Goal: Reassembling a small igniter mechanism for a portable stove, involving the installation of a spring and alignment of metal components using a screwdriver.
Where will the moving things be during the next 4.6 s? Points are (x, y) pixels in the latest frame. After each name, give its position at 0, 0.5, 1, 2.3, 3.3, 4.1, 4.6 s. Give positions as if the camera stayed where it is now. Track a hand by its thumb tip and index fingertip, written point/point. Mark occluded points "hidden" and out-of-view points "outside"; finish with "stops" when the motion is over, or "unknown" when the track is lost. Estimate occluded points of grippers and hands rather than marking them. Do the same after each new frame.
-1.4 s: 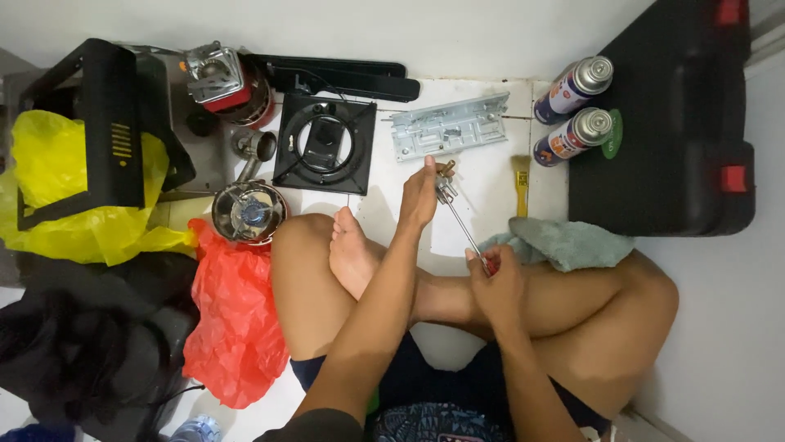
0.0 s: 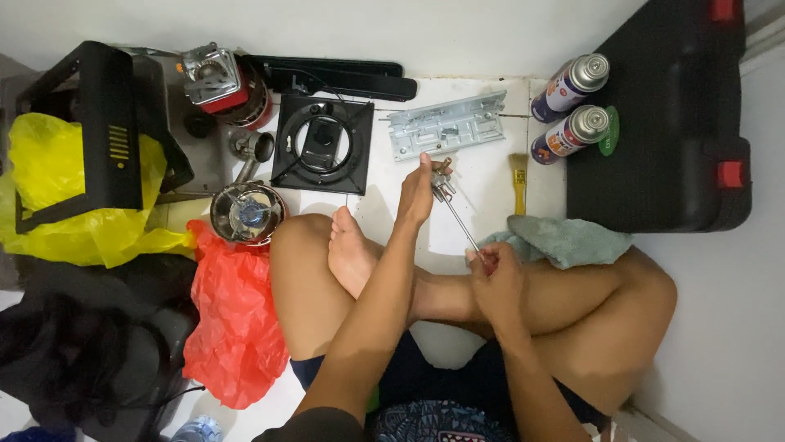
red-handled screwdriver: (470, 239) (473, 243) (476, 243) (483, 236) (496, 233) stops
thin bent copper tube: hidden hidden (453, 191) (462, 190) stops
left hand: (419, 154)/(451, 171) (426, 156)/(453, 175) (431, 158)/(451, 173) (441, 187)/(456, 162) (442, 173)/(457, 162) stops
right hand: (469, 254)/(483, 253) (482, 257)/(480, 264) (488, 254)/(482, 266) (479, 256)/(499, 253) (504, 246)/(508, 250) stops

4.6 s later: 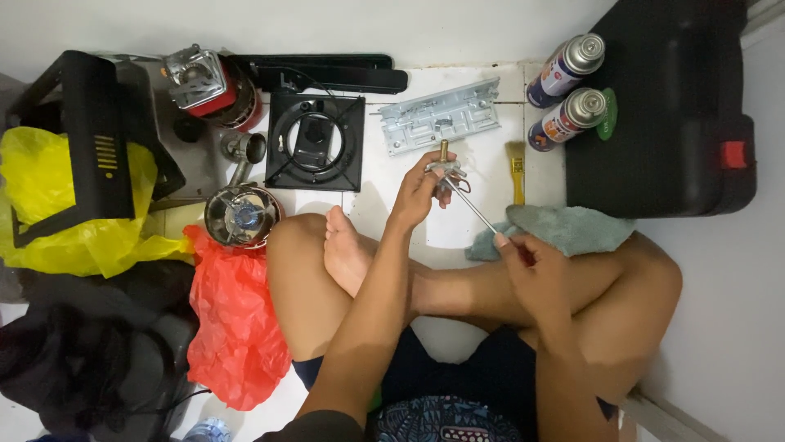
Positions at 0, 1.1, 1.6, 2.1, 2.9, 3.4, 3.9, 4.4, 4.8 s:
right hand: (498, 240)/(504, 247) (494, 246)/(518, 245) (501, 243)/(519, 241) stops

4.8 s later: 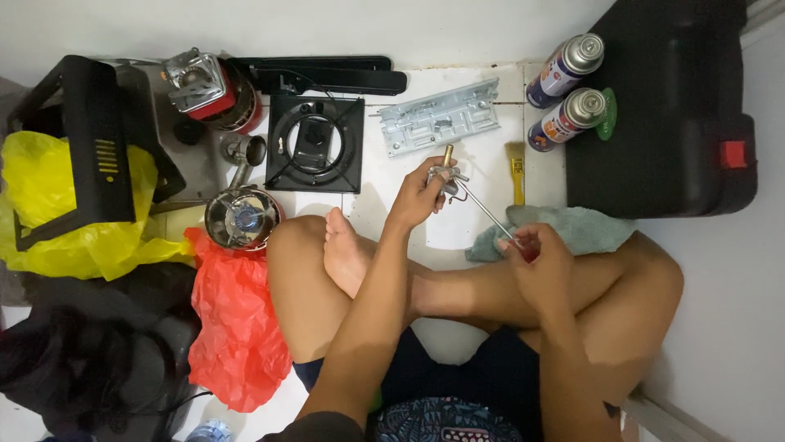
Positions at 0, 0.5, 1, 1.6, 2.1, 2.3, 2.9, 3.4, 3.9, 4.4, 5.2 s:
red-handled screwdriver: (497, 223) (494, 226) (491, 226) (491, 228) (492, 229) (492, 228) (483, 227) (459, 207) (461, 215) (463, 214) (476, 206)
metal gas valve with brass stem: (444, 174) (444, 173) (444, 173) (445, 174) (444, 173) (444, 172) (365, 151) (376, 154) (383, 155) (385, 156) (393, 159)
thin bent copper tube: (461, 192) (462, 189) (462, 189) (462, 190) (461, 189) (461, 188) (389, 141) (397, 143) (405, 148) (407, 148) (415, 153)
left hand: (444, 173)/(454, 164) (442, 172)/(453, 163) (443, 172)/(454, 163) (443, 174)/(453, 164) (442, 173)/(452, 164) (442, 171)/(453, 163) (353, 147)/(359, 132) (361, 146)/(369, 133) (370, 150)/(378, 136) (372, 151)/(380, 136) (380, 153)/(389, 140)
right hand: (498, 245)/(516, 237) (496, 246)/(510, 237) (496, 247)/(510, 240) (494, 247)/(507, 240) (495, 248)/(507, 241) (497, 248)/(508, 241) (497, 243)/(501, 237) (471, 217)/(476, 216) (468, 217)/(473, 218) (475, 219)/(478, 218) (422, 252)/(419, 247)

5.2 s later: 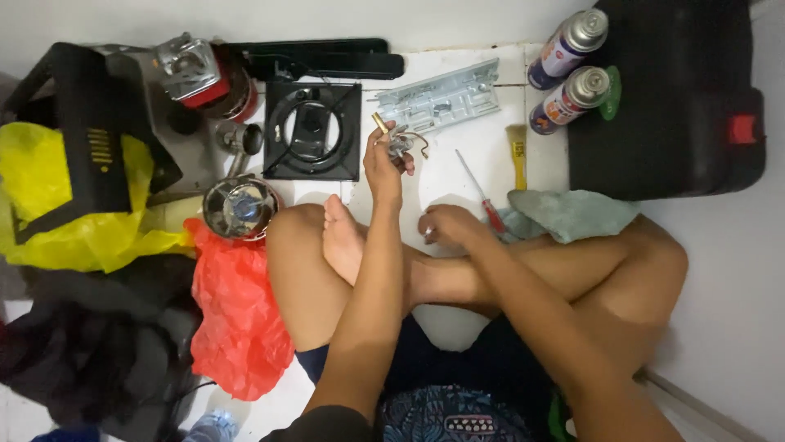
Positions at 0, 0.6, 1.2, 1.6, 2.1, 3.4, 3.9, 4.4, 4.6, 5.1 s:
metal gas valve with brass stem: (396, 142) (401, 142) (413, 145) (420, 146) (428, 153) (424, 152) (403, 145) stops
thin bent copper tube: (418, 136) (423, 137) (433, 143) (437, 144) (447, 160) (444, 169) (442, 178) (446, 193) stops
left hand: (384, 136)/(392, 124) (387, 137)/(395, 124) (405, 139)/(415, 129) (412, 137)/(423, 129) (420, 144)/(433, 139) (415, 141)/(425, 137) (395, 133)/(403, 131) (390, 131)/(398, 131) (390, 132)/(401, 132) (393, 134)/(406, 133)
right hand: (426, 238)/(423, 233) (430, 226)/(429, 230) (437, 169)/(434, 167) (444, 163)/(439, 163) (463, 151)/(458, 154) (449, 160)/(447, 159) (446, 166)/(443, 167) (448, 185)/(444, 185) stops

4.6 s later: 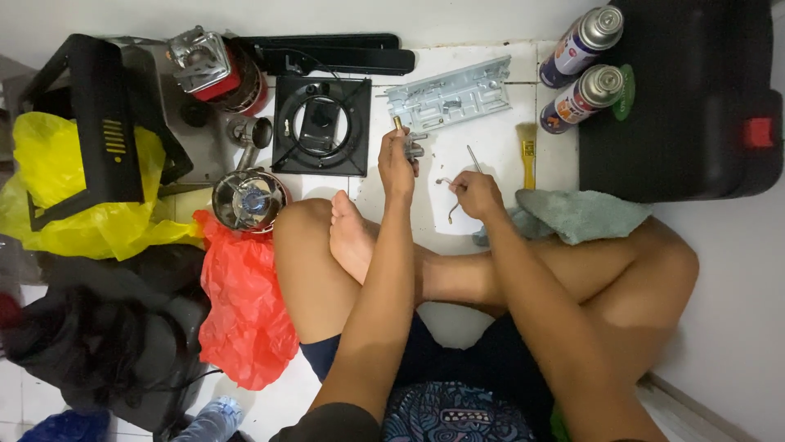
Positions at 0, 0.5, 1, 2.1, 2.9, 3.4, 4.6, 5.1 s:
red-handled screwdriver: (486, 185) (486, 185) (486, 185) (481, 171) (473, 205) (492, 180) (466, 194) (466, 195)
metal gas valve with brass stem: (410, 146) (414, 148) (424, 152) (424, 144) (418, 146) (438, 152) (428, 144) (420, 145)
left hand: (398, 132)/(409, 133) (401, 135)/(414, 134) (412, 143)/(428, 131) (413, 136)/(419, 127) (399, 148)/(415, 127) (463, 170)/(445, 137) (410, 143)/(426, 122) (396, 146)/(411, 118)
right hand: (457, 188)/(453, 187) (458, 189)/(455, 187) (482, 163)/(483, 165) (480, 166)/(476, 163) (467, 216)/(467, 213) (495, 190)/(480, 188) (467, 206)/(460, 204) (465, 209)/(461, 204)

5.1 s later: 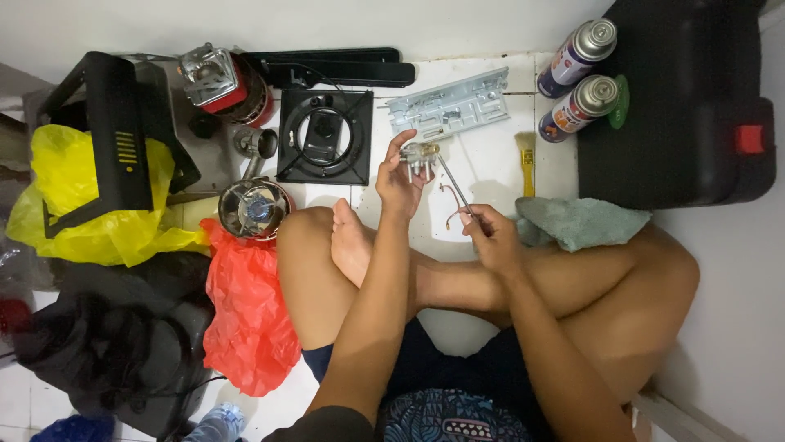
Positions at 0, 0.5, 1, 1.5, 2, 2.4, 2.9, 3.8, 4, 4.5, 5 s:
red-handled screwdriver: (464, 203) (471, 199) (480, 193) (486, 191) (492, 176) stops
metal gas valve with brass stem: (420, 155) (416, 155) (405, 147) (401, 148) (413, 173) (420, 183) (416, 185) (421, 196) (420, 198) (421, 198) hidden
left hand: (396, 156)/(411, 129) (397, 152)/(416, 134) (384, 140)/(396, 126) (391, 141)/(388, 130) (416, 162)/(418, 160) (422, 174)/(426, 168) (417, 179)/(419, 170) (428, 184)/(425, 180) (424, 179)/(420, 177) (429, 181)/(428, 178) (436, 189)/(437, 188)
right hand: (464, 216)/(460, 212) (470, 215)/(466, 209) (480, 205)/(475, 206) (487, 200)/(492, 199) (458, 187)/(467, 188) (463, 191)/(464, 188) (463, 189)/(468, 190) stops

